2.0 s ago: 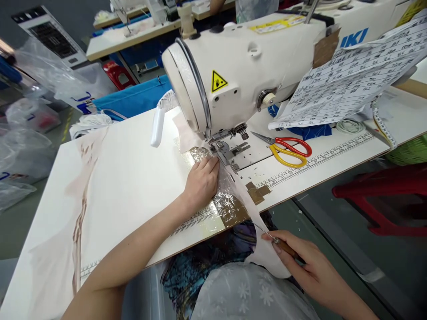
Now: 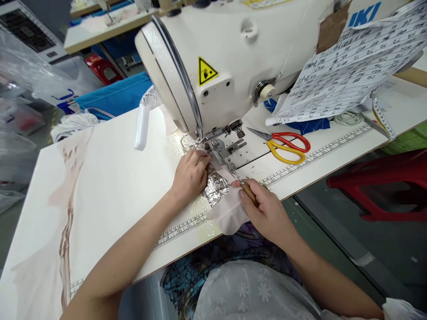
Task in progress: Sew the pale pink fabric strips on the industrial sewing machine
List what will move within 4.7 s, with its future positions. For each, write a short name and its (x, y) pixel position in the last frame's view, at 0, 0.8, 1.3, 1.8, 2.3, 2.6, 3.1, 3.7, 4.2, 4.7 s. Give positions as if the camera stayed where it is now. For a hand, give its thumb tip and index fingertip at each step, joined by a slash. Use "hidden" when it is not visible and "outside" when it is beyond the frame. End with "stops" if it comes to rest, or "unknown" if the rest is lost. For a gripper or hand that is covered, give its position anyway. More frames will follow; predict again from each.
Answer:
wooden-handled awl: (246, 189) (236, 181) (202, 219) (229, 173) (225, 169) (225, 169) (225, 164) (223, 166) (246, 199) (257, 215)
pale pink fabric piece: (225, 200) (221, 195) (209, 191) (213, 180) (211, 179) (212, 181) (211, 177) (210, 178) (223, 194) (229, 200)
left hand: (202, 165)/(212, 159) (205, 168)/(211, 158) (208, 160)/(209, 162) (201, 156)/(201, 160) (204, 156)/(203, 160) (203, 157)/(203, 158) (198, 157)/(202, 156) (201, 156)/(202, 158) (203, 166)/(214, 162) (211, 175)/(219, 162)
right hand: (241, 191)/(232, 187) (231, 182)/(224, 179) (217, 224)/(197, 214) (231, 176)/(227, 168) (228, 173)/(224, 168) (227, 172)/(223, 166) (228, 171)/(223, 164) (228, 172)/(224, 166) (249, 200)/(241, 195) (266, 221)/(251, 213)

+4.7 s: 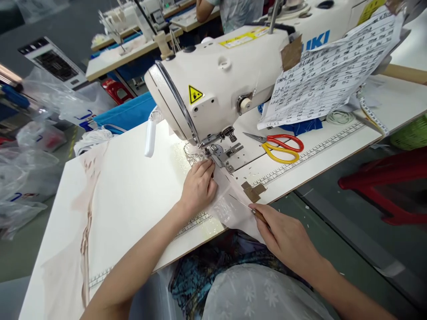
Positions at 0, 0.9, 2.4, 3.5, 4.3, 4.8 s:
wooden-handled awl: (254, 212) (247, 202) (230, 187) (263, 189) stops
pale pink fabric piece: (228, 199) (231, 196) (217, 187) (197, 161) (193, 156) (191, 150)
left hand: (211, 177)/(219, 166) (213, 177)/(217, 162) (206, 174)/(211, 163) (219, 182)/(220, 170) (220, 183)/(221, 170) (218, 179)/(218, 167)
right hand: (262, 216)/(249, 210) (254, 208)/(244, 202) (233, 194)/(229, 189) (258, 191)/(254, 189) (258, 191)/(254, 189) (254, 188)/(251, 177)

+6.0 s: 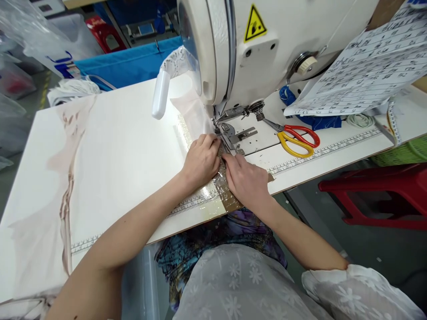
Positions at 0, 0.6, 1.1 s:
wooden-handled awl: (226, 156) (294, 217) (246, 210)
left hand: (216, 152)/(220, 142) (216, 149)/(224, 142) (216, 238)/(218, 227)
right hand: (228, 164)/(224, 156) (281, 213)/(276, 215) (238, 209)/(237, 208)

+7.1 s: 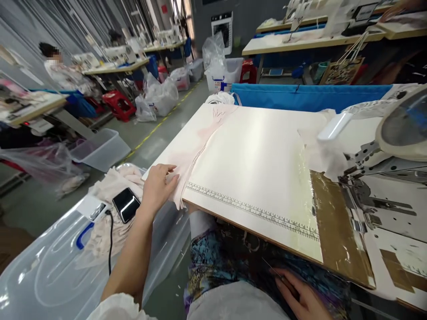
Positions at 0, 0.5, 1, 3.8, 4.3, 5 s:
wooden-handled awl: (284, 281) (302, 260) (330, 227) hidden hidden outside
pale pink fabric piece: (183, 160) (188, 153) (228, 154) (354, 257) (359, 258) (384, 255)
left hand: (177, 177)/(179, 174) (174, 168)/(175, 170) (236, 186)/(234, 190) (354, 213)/(351, 192) (355, 218)/(354, 202) (357, 218)/(354, 202)

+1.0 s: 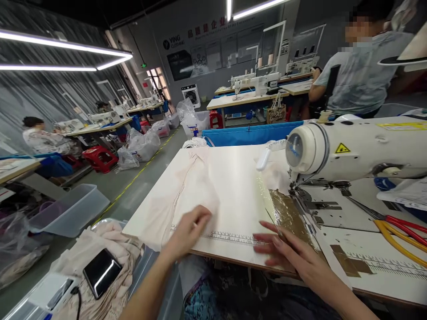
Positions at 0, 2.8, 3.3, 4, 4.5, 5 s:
wooden-handled awl: (282, 236) hidden hidden outside outside (376, 296)
pale pink fabric piece: (198, 191) (318, 261) (320, 260) (327, 249) (324, 241) (321, 235)
left hand: (208, 217)/(209, 222) (304, 219)/(298, 202) (305, 223)/(302, 210) (306, 223)/(302, 210) (305, 221)/(303, 209) (296, 209)/(298, 205)

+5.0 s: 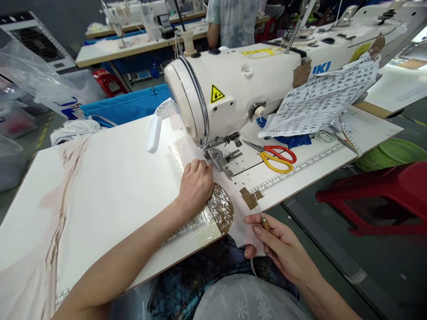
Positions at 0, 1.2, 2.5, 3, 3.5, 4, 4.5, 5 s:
wooden-handled awl: (265, 223) (266, 234) (280, 252) (237, 184) (221, 172) stops
pale pink fabric piece: (230, 191) (227, 197) (233, 219) (225, 188) (220, 193) stops
left hand: (210, 175)/(213, 168) (214, 178)/(214, 166) (205, 165)/(209, 165) (207, 163)/(208, 166) (208, 163)/(207, 166) (208, 162)/(205, 166) (207, 161)/(204, 165) (207, 163)/(208, 165)
right hand: (253, 224)/(245, 223) (255, 230)/(247, 236) (263, 253)/(239, 251) (241, 189)/(233, 185) (227, 178)/(221, 174) stops

